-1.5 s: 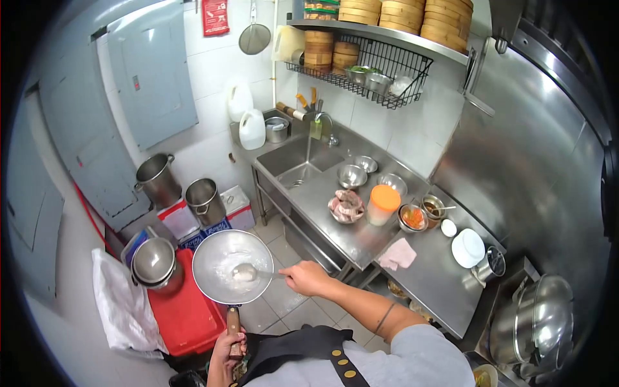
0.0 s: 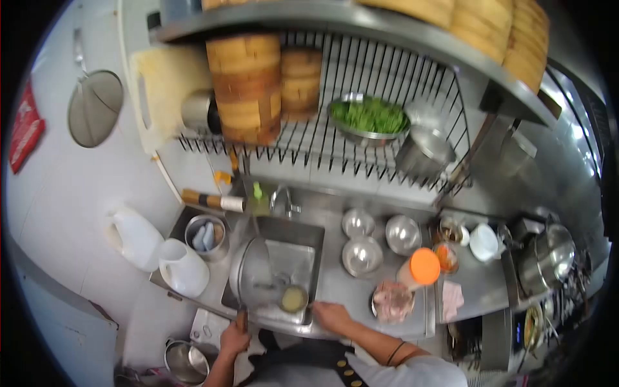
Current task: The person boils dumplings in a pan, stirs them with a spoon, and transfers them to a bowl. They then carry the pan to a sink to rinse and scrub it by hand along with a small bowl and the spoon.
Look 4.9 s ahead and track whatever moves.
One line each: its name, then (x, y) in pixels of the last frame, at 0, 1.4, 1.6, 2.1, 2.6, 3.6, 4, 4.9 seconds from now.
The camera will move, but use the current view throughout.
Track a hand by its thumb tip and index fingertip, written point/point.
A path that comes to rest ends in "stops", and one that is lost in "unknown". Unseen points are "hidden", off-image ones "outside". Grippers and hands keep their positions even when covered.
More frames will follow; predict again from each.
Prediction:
small scouring pad: hidden hidden (205, 227) (216, 234) (228, 243) (245, 277) (227, 274) (235, 297)
left hand: (248, 335)/(239, 328) (227, 320)/(229, 319) (226, 323)/(229, 321) (225, 326)/(228, 324) (224, 330)/(227, 325) (237, 339)/(235, 332) stops
right hand: (315, 313)/(316, 309) (209, 233)/(210, 234) (206, 229)/(209, 231) (210, 235)/(210, 232) (228, 255)/(232, 254) (241, 290)/(240, 289) (231, 282)/(230, 282) (248, 310)/(236, 303)

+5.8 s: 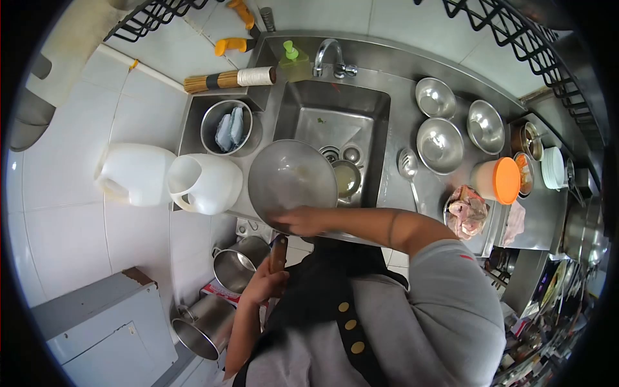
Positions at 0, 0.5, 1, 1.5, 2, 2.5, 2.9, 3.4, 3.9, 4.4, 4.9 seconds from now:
metal wok with wooden handle: (292, 186) (294, 185) (299, 184) (302, 183) (329, 137) (338, 128) (334, 127) (330, 138) (334, 145) (340, 168) (338, 144)
small scouring pad: (277, 219) (276, 185) (286, 210) hidden hidden hidden hidden hidden hidden hidden hidden
left hand: (288, 274)/(284, 258) (290, 274)/(286, 259) (292, 269)/(287, 257) (293, 270)/(291, 256) (314, 214)/(319, 208) (340, 219)/(342, 208) (305, 127)/(307, 121) (324, 92)/(325, 97) (333, 78)/(332, 80) (360, 65)/(358, 66) (337, 105)/(338, 102)
right hand: (294, 225)/(279, 216) (288, 209)/(283, 203) (289, 212)/(295, 209) (352, 61)/(353, 67) (368, 104)/(372, 100) (327, 203)/(324, 198) (344, 211)/(349, 201) (333, 218)/(344, 210) (336, 225)/(341, 208) (343, 240)/(353, 236) (336, 222)/(342, 216)

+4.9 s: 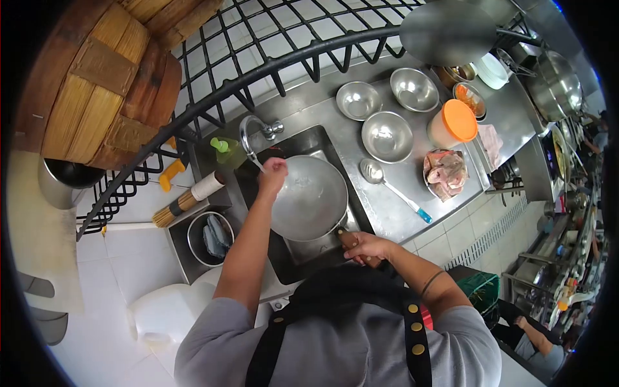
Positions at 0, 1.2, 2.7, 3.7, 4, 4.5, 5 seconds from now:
metal wok with wooden handle: (306, 197) (304, 197) (294, 192) (282, 189) (284, 190) (289, 191) (295, 203)
left hand: (284, 164)/(284, 161) (305, 185)/(308, 171) (301, 181)/(303, 166) (311, 208)/(313, 203) (315, 212)/(321, 208) (312, 215)/(322, 205) (286, 202)/(287, 192)
right hand: (345, 258)/(347, 249) (348, 260)/(348, 248) (339, 254)/(339, 243) (338, 254)/(333, 239) (340, 256)/(338, 243) (344, 256)/(340, 243) (347, 262)/(345, 251)

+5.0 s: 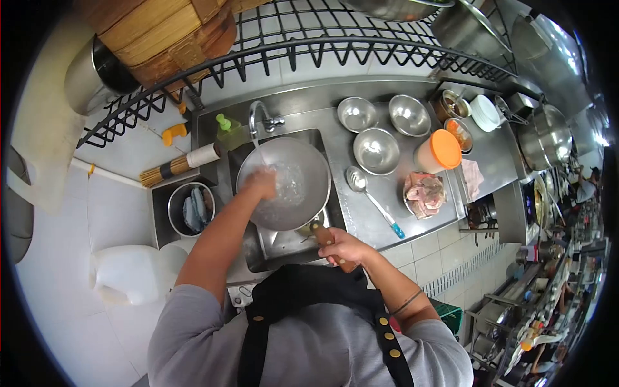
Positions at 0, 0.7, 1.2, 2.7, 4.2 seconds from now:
metal wok with wooden handle: (284, 184) (378, 153) (512, 160) (499, 153) (499, 153)
steel mixing bowl: (409, 116) (409, 116) (409, 116) (269, 161) (281, 161)
bowl of raw meat: (424, 194) (424, 194) (424, 194) (425, 192) (454, 192)
left hand: (271, 191)/(274, 183) (294, 194)/(296, 191) (353, 146)/(341, 146) (260, 149)/(261, 153) (256, 173)/(257, 167)
right hand: (321, 253)/(320, 243) (425, 242)/(432, 226) (491, 191)/(491, 190) (403, 202)/(398, 197) (269, 178)/(270, 173)

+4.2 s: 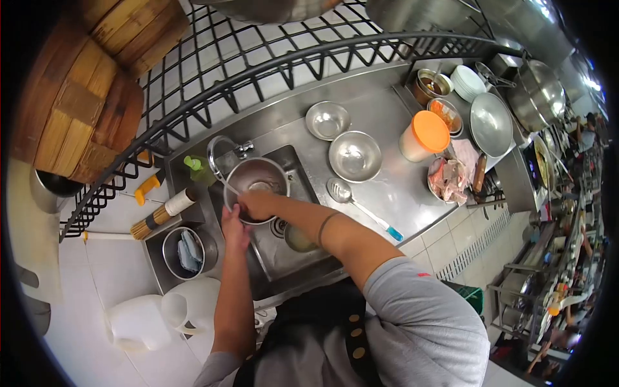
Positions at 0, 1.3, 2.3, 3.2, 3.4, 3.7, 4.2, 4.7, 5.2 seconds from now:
small steel mixing bowl: (328, 121) (328, 121) (243, 205) (238, 203) (235, 198) (325, 176) (406, 193) stops
steel mixing bowl: (355, 157) (348, 180) (404, 190) (404, 190) (404, 190) (404, 190) hidden hidden hidden
steel mixing bowl: (256, 190) (404, 190) (404, 190) hidden hidden hidden hidden hidden hidden
small steel batter bowl: (301, 238) (301, 238) (301, 238) (301, 238) (301, 238) (301, 238) (288, 224) (268, 243) (246, 263)
left hand: (235, 207)/(235, 200) (319, 164)/(316, 177) (223, 204)/(224, 198) (224, 195)/(231, 196) (206, 195)/(218, 191) (259, 209)/(262, 211) (281, 226)/(281, 219) (244, 256)/(243, 255) (246, 271)/(238, 262)
right hand: (248, 209)/(249, 204) (375, 209)/(374, 193) (269, 219)/(260, 215) (227, 186)/(230, 177) (231, 183)/(236, 174) (332, 166)/(330, 169) (324, 222)/(319, 212) (186, 252)/(181, 247) (192, 247)/(191, 245)

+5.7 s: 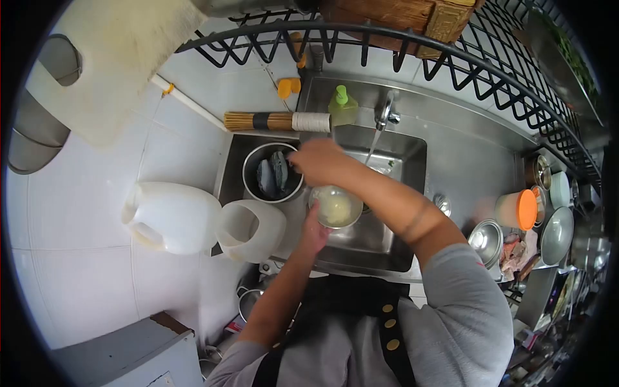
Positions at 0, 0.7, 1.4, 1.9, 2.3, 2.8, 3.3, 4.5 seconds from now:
small steel batter bowl: (336, 205) (377, 159) (374, 159) (370, 162) (379, 162) (384, 165) (376, 160) (391, 172)
small scouring pad: (293, 159) (384, 151) (363, 166) (365, 164) (371, 158) (382, 138) (368, 158) hidden
left hand: (315, 202)/(326, 197) (360, 147)/(356, 140) (359, 141)/(354, 139) (354, 143)/(356, 149) (361, 142)/(366, 151) (362, 143)/(367, 151) (361, 141)/(358, 146) (362, 152)/(370, 151)
right hand: (307, 172)/(303, 166) (360, 161)/(360, 158) (361, 182)/(355, 170) (367, 191)/(361, 177) (359, 166)/(359, 158) (373, 160)/(376, 154) (358, 178)/(358, 174) (395, 153)/(396, 146)

